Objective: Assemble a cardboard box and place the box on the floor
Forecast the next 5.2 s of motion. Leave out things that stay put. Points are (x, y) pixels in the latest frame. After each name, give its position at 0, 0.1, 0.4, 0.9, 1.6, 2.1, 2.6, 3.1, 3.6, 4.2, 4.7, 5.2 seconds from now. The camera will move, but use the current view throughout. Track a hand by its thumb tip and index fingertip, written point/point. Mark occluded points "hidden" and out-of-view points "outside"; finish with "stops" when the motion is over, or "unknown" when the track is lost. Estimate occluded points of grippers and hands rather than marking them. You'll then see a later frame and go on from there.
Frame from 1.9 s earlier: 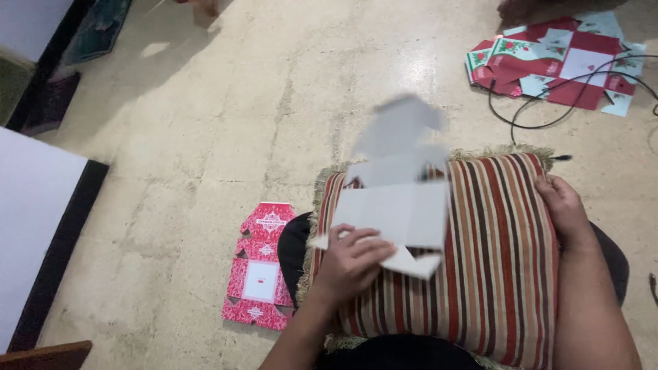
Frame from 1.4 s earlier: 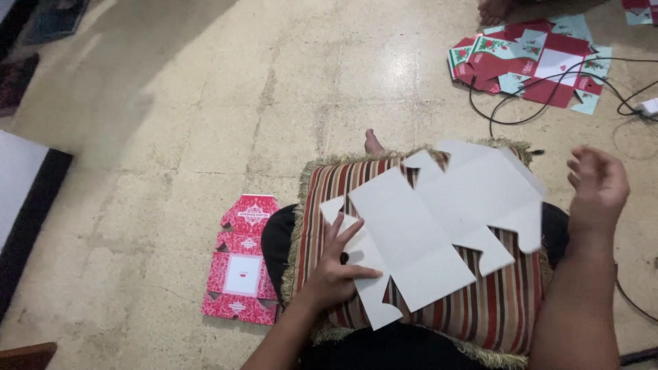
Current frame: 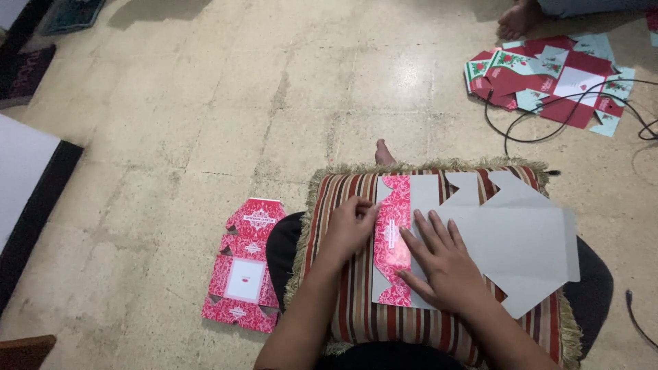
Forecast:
pink patterned cardboard box blank: (468, 242) (469, 241) (472, 240) (469, 237) (470, 234) (474, 234) (466, 234) (467, 231) (473, 234) (456, 240) (455, 241) (448, 242)
left hand: (381, 206)/(374, 206) (385, 196)/(378, 205) (385, 195)/(381, 208) (383, 200)/(372, 222) (382, 212)/(376, 231) (382, 222)/(373, 241) (379, 232)/(373, 248) (378, 230)/(371, 246) (384, 237)/(375, 249) (374, 239)/(358, 252) (386, 240)/(376, 231) (430, 238)/(444, 227)
right hand: (398, 272)/(399, 226) (399, 271)/(401, 226) (400, 268)/(401, 226) (398, 264)/(399, 222) (398, 261)/(399, 221) (398, 260)/(401, 222) (396, 259)/(406, 217) (394, 268)/(413, 211) (397, 270)/(422, 209) (414, 267)/(428, 219) (408, 266)/(420, 224) (441, 243)/(428, 217)

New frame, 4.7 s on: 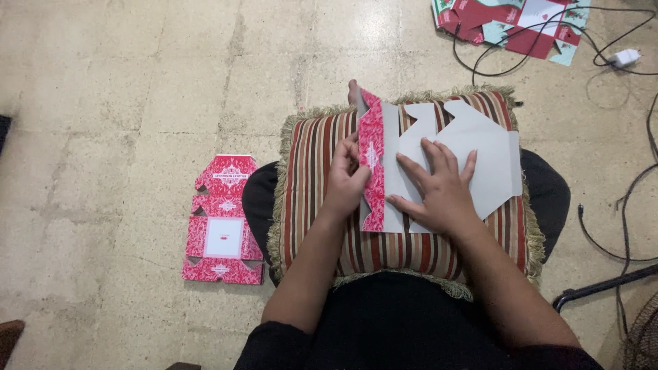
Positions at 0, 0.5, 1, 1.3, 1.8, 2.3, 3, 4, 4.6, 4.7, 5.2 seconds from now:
pink patterned cardboard box blank: (434, 166) (429, 164) (424, 163) (423, 171) (426, 177) (423, 189) (403, 189) stops
left hand: (367, 174)/(356, 165) (411, 162)/(425, 148) (421, 177)/(431, 149) (425, 190)/(426, 153) (331, 134)/(288, 133) (326, 158)/(291, 150) (380, 158)/(358, 176) (357, 152)/(356, 171) (362, 159)/(356, 179) (363, 159)/(357, 180) (356, 147)/(355, 160)
right hand: (389, 198)/(398, 156) (422, 166)/(408, 144) (432, 166)/(439, 130) (437, 166)/(440, 140) (428, 185)/(428, 154) (424, 198)/(437, 142) (401, 200)/(395, 160) (387, 213)/(387, 161) stops

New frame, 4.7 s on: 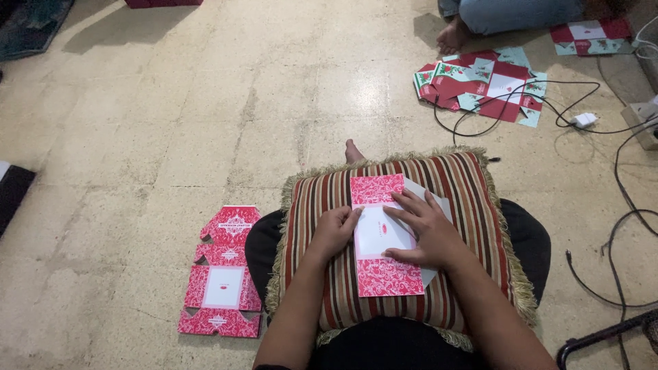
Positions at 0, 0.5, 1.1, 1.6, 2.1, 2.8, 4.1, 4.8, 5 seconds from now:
left hand: (360, 210)/(356, 228) (353, 199)/(353, 211) (356, 202)/(354, 219) (358, 208)/(355, 226) (360, 212)/(356, 229) (360, 218)/(355, 235) (360, 226)/(352, 247) (359, 230)/(352, 251) (360, 235)/(352, 253)

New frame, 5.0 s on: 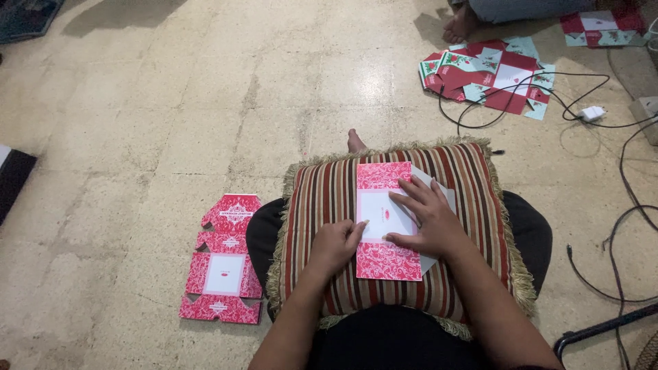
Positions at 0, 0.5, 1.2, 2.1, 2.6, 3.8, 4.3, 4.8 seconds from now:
pink patterned cardboard box blank: (395, 218) (395, 219) (393, 216) (408, 206) (430, 214) (407, 222) (418, 224) (421, 224)
left hand: (363, 225)/(354, 243) (362, 235)/(356, 252) (361, 223)/(360, 232) (390, 215)/(367, 196) (441, 253)/(406, 187) (391, 262)/(378, 197) (426, 265)/(398, 202) (394, 238)/(404, 208)
right hand: (385, 241)/(387, 196) (385, 240)/(386, 195) (385, 237)/(387, 193) (391, 219)/(405, 182) (437, 210)/(441, 185) (422, 224)/(427, 199) (448, 214)/(450, 198) (413, 229)/(413, 201)

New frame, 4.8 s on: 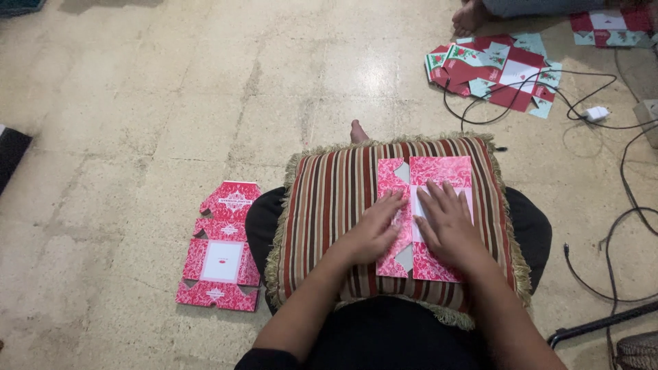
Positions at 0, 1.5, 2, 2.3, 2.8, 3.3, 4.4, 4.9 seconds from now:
left hand: (397, 230)/(408, 201) (379, 184)/(375, 199) (379, 190)/(374, 203) (379, 189)/(375, 206) (382, 192)/(375, 206) (383, 195)/(376, 211) (385, 206)/(376, 220) (385, 209)/(376, 221)
right hand: (415, 223)/(416, 194) (397, 233)/(398, 197) (397, 234)/(397, 198) (397, 232)/(398, 197) (398, 232)/(398, 197) (398, 230)/(399, 195) (399, 230)/(401, 195) (399, 226)/(404, 192)

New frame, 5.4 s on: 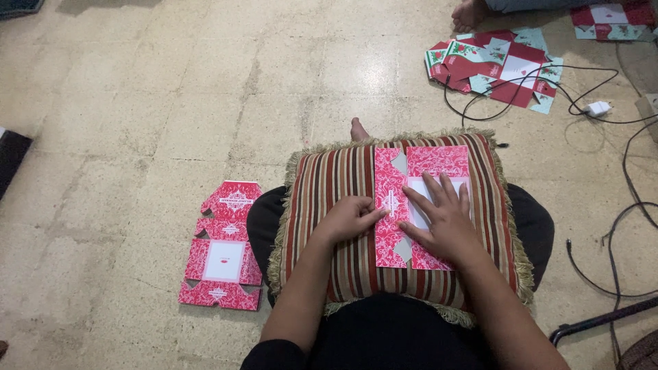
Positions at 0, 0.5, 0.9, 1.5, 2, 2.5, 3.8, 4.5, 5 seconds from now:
pink patterned cardboard box blank: (423, 207) (424, 204) (424, 204) (419, 208) (417, 204) (407, 203) (400, 217) (386, 208) (394, 224)
left hand: (383, 213)/(374, 222) (384, 215)/(374, 230) (383, 223)/(374, 235) (387, 206)/(375, 200) (390, 210)/(386, 188) (359, 192)/(387, 180) (399, 224)/(424, 215) (435, 273)/(448, 271) (443, 315)/(447, 313)
right hand: (397, 224)/(402, 189) (397, 220)/(402, 186) (398, 219)/(403, 185) (407, 221)/(420, 191) (437, 205)/(464, 176) (438, 199)/(463, 169) (411, 260)/(407, 234) (449, 203)/(483, 166) (484, 191)/(503, 173)

